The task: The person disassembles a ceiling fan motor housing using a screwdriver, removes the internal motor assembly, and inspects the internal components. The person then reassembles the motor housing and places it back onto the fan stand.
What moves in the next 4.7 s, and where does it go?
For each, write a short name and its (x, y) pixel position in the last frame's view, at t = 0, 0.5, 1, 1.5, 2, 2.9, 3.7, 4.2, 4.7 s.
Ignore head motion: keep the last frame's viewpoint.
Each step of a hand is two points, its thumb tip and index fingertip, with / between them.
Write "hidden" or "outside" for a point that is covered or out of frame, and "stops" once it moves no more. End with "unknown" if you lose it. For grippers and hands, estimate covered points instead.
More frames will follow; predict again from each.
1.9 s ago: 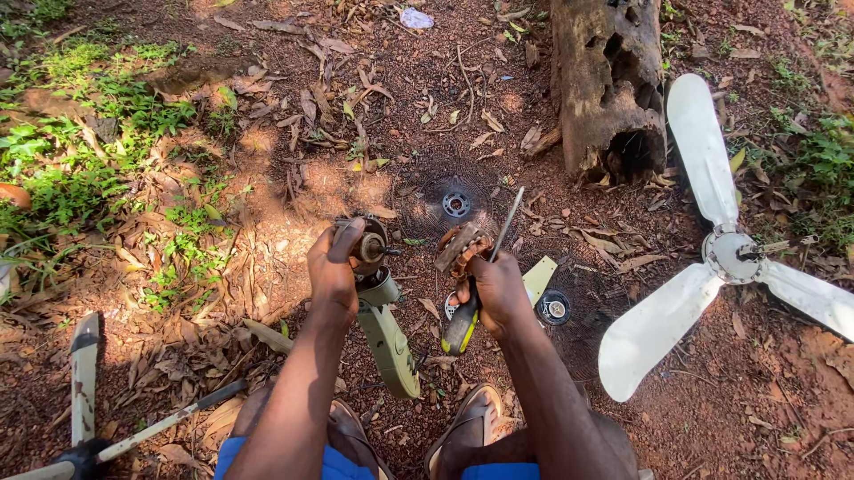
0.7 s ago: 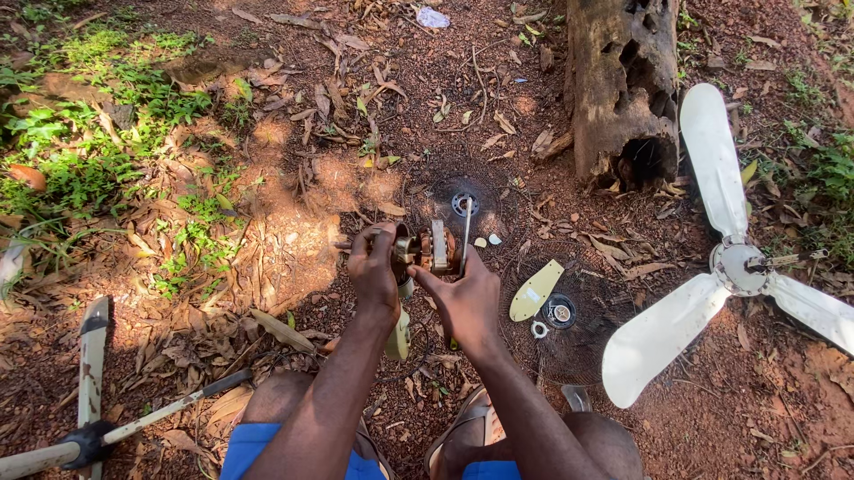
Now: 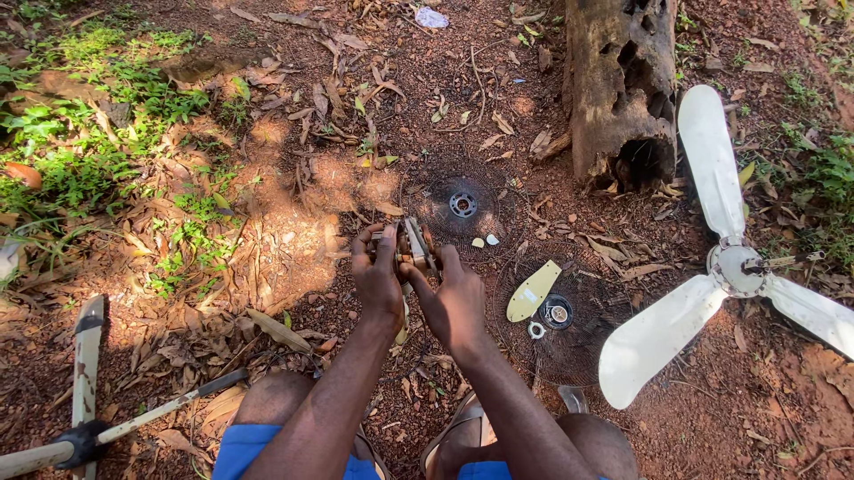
olive green fan neck with front motor housing and rotor: (402, 293) (400, 287) (410, 298) (402, 301) (410, 310) (406, 322) (395, 316) (394, 309) (403, 350)
motor stator with copper windings: (415, 243) (395, 239) (411, 250) (408, 253) (417, 257) (393, 251) (399, 251) (395, 247) (402, 292)
screwdriver with black and yellow handle: (432, 260) (450, 253) (441, 261) (437, 265) (445, 268) (461, 262) (480, 272) (495, 280) (483, 258)
left hand: (387, 236)/(382, 230) (374, 226)/(380, 218) (384, 230)/(397, 222) (385, 226)/(401, 230) (403, 239)/(409, 233) (366, 218)/(395, 225) (377, 225)/(395, 226) (376, 223)/(387, 217) (388, 253)/(436, 255)
right hand: (408, 271)/(430, 263) (407, 275)/(446, 245) (403, 286)/(435, 241) (399, 291)/(437, 241) (402, 285)/(440, 242) (410, 280)/(422, 251) (427, 281)/(415, 262) (490, 239)/(446, 228) (444, 266)/(436, 247)

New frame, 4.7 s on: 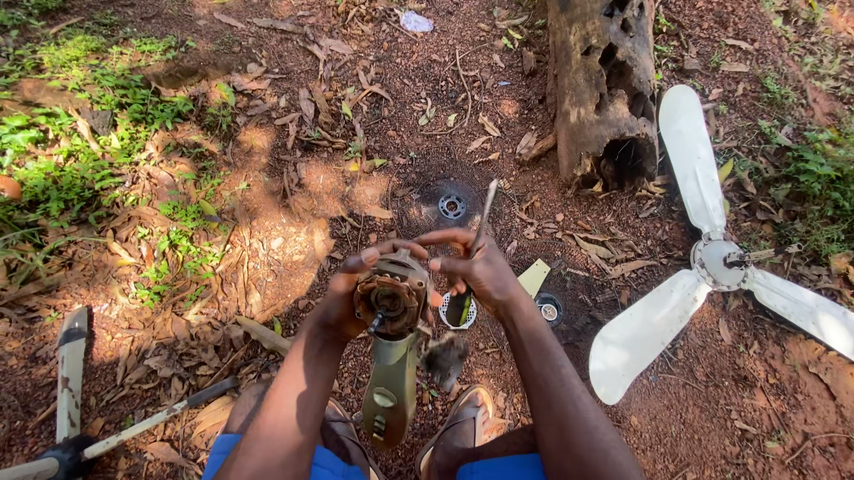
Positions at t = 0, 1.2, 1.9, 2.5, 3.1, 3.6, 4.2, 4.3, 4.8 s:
olive green fan neck with front motor housing and rotor: (394, 353) (399, 358) (406, 346) (418, 345) (373, 315) (369, 321) (358, 319) (358, 322) (375, 329)
motor stator with copper windings: (391, 296) (341, 313) (368, 296) (419, 300) (364, 258) (357, 252) (344, 248) (344, 250) (379, 264)
screwdriver with black and yellow handle: (471, 260) (459, 276) (472, 268) (480, 253) (481, 273) (466, 281) (464, 280) (460, 283) (424, 272)
metal rear motor cover with gearbox: (444, 357) (436, 356) (440, 355) (448, 333) (397, 287) (389, 307) (373, 297) (373, 303) hidden
left hand: (375, 257)/(424, 258) (307, 268)/(398, 265) (333, 250)/(388, 260) (413, 263)/(428, 265) (344, 223)/(360, 222) (332, 223)/(343, 225) (318, 218)/(338, 217) (320, 221)/(335, 222) (360, 224)/(376, 229)
right hand: (433, 269)/(424, 251) (420, 285)/(419, 283) (442, 258)/(441, 277) (445, 245)/(451, 265) (463, 245)/(452, 252) (436, 262)/(436, 264) (436, 262)/(436, 263) (428, 258)/(424, 268) (389, 293)/(413, 226)

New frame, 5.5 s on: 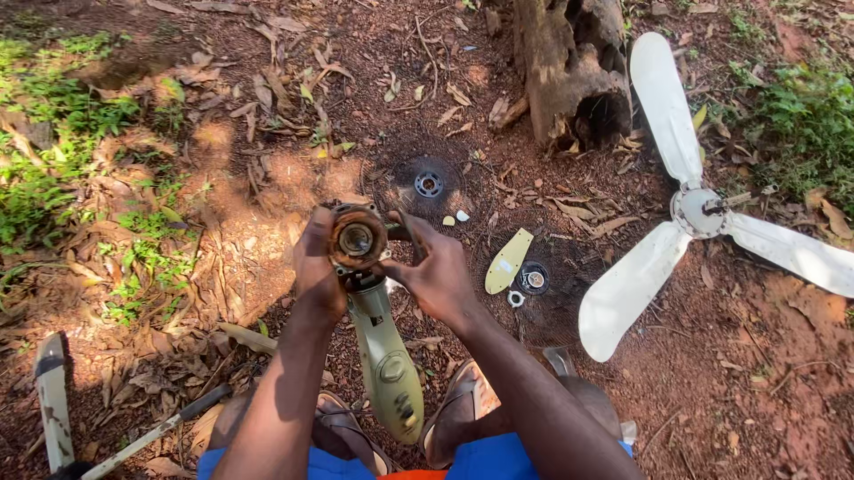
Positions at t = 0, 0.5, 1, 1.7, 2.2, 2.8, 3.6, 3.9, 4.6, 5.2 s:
olive green fan neck with front motor housing and rotor: (372, 311) (354, 316) (346, 317) (363, 323) (351, 320) (349, 302) (357, 298) (352, 309) (324, 273) (317, 302)
motor stator with copper windings: (356, 237) (330, 245) (329, 244) (347, 240) (324, 236) (315, 231) (348, 238) (344, 231) (345, 231) (371, 244)
screwdriver with black and yellow handle: (411, 237) (448, 319) (401, 283) (453, 279) (424, 286) (439, 272) stops
metal rear motor cover with gearbox: hidden hidden (389, 292) (414, 242) (373, 274) (395, 235) (394, 242) (394, 242) (398, 239) (402, 247)
left hand: (322, 216)/(355, 222) (285, 209)/(316, 212) (288, 208)/(325, 215) (307, 214)/(320, 218) (280, 220)/(306, 223) (262, 213)/(286, 220) (337, 221)/(319, 225) (348, 219)/(320, 225) (348, 218)/(319, 223) (369, 223)/(337, 224)
right hand: (381, 267)/(396, 211) (419, 304)/(420, 306) (391, 285)/(384, 277) (448, 250)/(432, 230) (399, 273)/(391, 249) (424, 244)/(412, 208) (409, 242)/(409, 215) (414, 240)/(413, 218) (421, 236)/(413, 221) (414, 241)/(413, 229)

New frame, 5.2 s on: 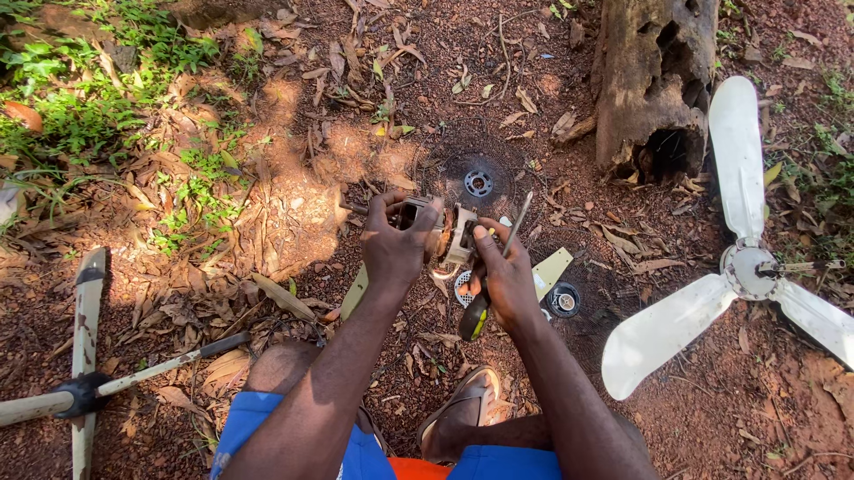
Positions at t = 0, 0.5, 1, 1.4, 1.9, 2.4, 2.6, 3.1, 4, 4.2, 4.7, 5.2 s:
olive green fan neck with front motor housing and rotor: (366, 271) (397, 282) (404, 300) (407, 298) (404, 301) (414, 303) (413, 304) (399, 295) (411, 297) (408, 294) (397, 287) (398, 296)
motor stator with copper windings: (430, 227) (421, 227) (433, 245) (433, 240) (431, 244) (444, 249) (435, 244) (424, 238) (430, 241) (423, 236) (403, 228) (412, 238)
screwdriver with black and yellow handle: (494, 269) (512, 266) (515, 263) (516, 251) (519, 267) (525, 267) (526, 265) (521, 248) (524, 268) (530, 265) (483, 270) (498, 276)
metal rear motor cover with gearbox: (459, 236) (441, 244) (450, 265) (452, 263) (449, 263) (460, 272) (453, 265) (440, 263) (448, 262) (440, 258) (429, 242) (438, 244)
left hand: (436, 205)/(399, 200) (408, 205)/(402, 208) (428, 219)/(426, 227) (425, 213)/(425, 223) (426, 215)/(425, 225) (438, 220)/(439, 228) (428, 217)/(431, 227) (416, 212)/(415, 220) (425, 213)/(423, 223) (413, 210)/(414, 218) (386, 200)/(393, 206) (398, 214)/(393, 221)
right hand: (476, 233)/(472, 221) (482, 243)/(470, 217) (479, 270)/(480, 265) (490, 247)/(490, 249) (484, 264)/(483, 243) (489, 245)/(491, 241) (490, 240)/(492, 237) (470, 254)/(490, 220) (506, 230)/(502, 217) (504, 234)/(501, 231) (443, 274)/(458, 227) (452, 275)/(467, 239)

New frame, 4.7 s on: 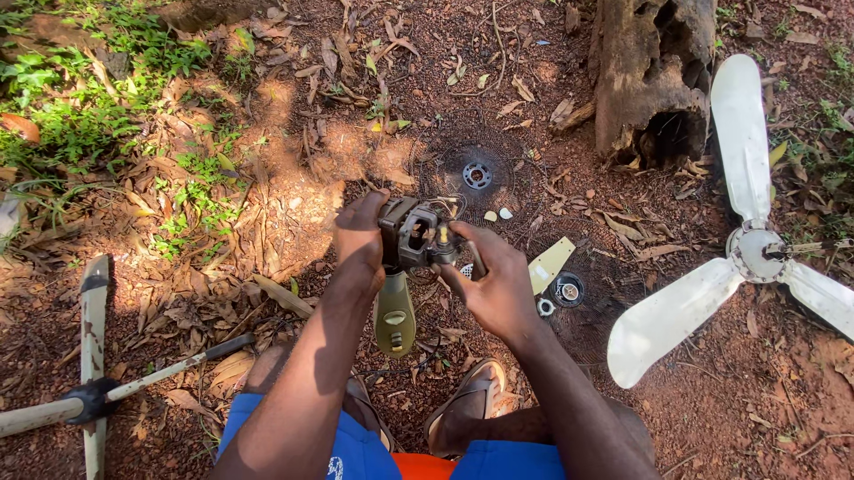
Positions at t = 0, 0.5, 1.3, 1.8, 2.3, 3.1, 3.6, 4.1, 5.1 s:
olive green fan neck with front motor housing and rotor: (394, 284) (396, 293) (393, 302) (393, 301) (399, 304) (414, 273) (452, 314) (442, 311) (420, 292)
motor stator with copper windings: (398, 224) (408, 234) (412, 236) (412, 234) (416, 242) (427, 204) (439, 218) (439, 220) (408, 210)
screwdriver with black and yellow handle: (478, 264) (494, 268) (494, 274) (491, 268) (500, 268) (533, 257) (506, 274) (496, 272) (519, 264)
metal rear motor cover with gearbox: (423, 237) (433, 239) (433, 241) (433, 241) (439, 245) (453, 213) (435, 245) (440, 250) (408, 229)
left hand: (378, 197)/(386, 203) (391, 211)/(388, 217) (395, 216)/(397, 227) (395, 215)/(401, 226) (386, 216)/(409, 230) (436, 227)/(413, 179) (405, 211)/(440, 183) (423, 223)/(437, 198) (378, 187)/(404, 194)
right hand: (437, 269)/(451, 221) (448, 269)/(461, 232) (446, 274)/(460, 241) (442, 272)/(458, 239) (456, 269)/(468, 244) (490, 240)/(509, 198) (472, 266)/(467, 213) (464, 256)/(466, 219) (503, 222)/(497, 205)

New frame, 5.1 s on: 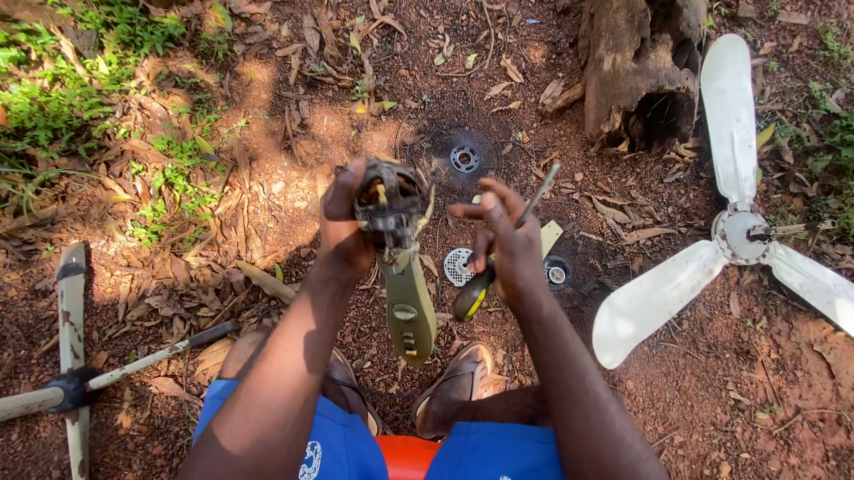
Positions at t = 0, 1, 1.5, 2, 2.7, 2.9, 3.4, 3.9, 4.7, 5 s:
olive green fan neck with front motor housing and rotor: (402, 275) (402, 253) (400, 257) (403, 281) (478, 298) (500, 302) (492, 300) (479, 301) (388, 284) (394, 270)
motor stator with copper windings: (388, 191) (442, 187) (429, 190) (396, 189) (479, 213) (525, 243) (508, 261) (494, 255) (376, 200) (392, 198)
screwdriver with black and yellow handle: (502, 245) (501, 243) (484, 263) (608, 252) (766, 239) (679, 292) (548, 305) (552, 289) (502, 204) (443, 191)
metal rear motor cover with gearbox: (388, 211) (470, 192) (460, 203) (397, 207) (473, 224) (521, 251) (522, 273) (510, 266) (398, 208) (410, 202)
left hand: (357, 166)/(385, 174) (420, 202)/(410, 157) (406, 193)/(410, 161) (375, 177)/(393, 165) (468, 199)/(493, 212) (524, 227)/(536, 244) (523, 251)/(498, 252) (508, 242)/(496, 246) (351, 162)/(384, 175) (381, 168)/(392, 181)
right hand: (486, 202)/(481, 185) (468, 222)/(475, 215) (446, 236)/(461, 241) (411, 241)/(439, 200) (833, 213)/(797, 194) (697, 265)/(675, 252) (541, 284)/(543, 289) (545, 276)/(544, 278) (441, 202)/(438, 191) (410, 190)/(403, 180)

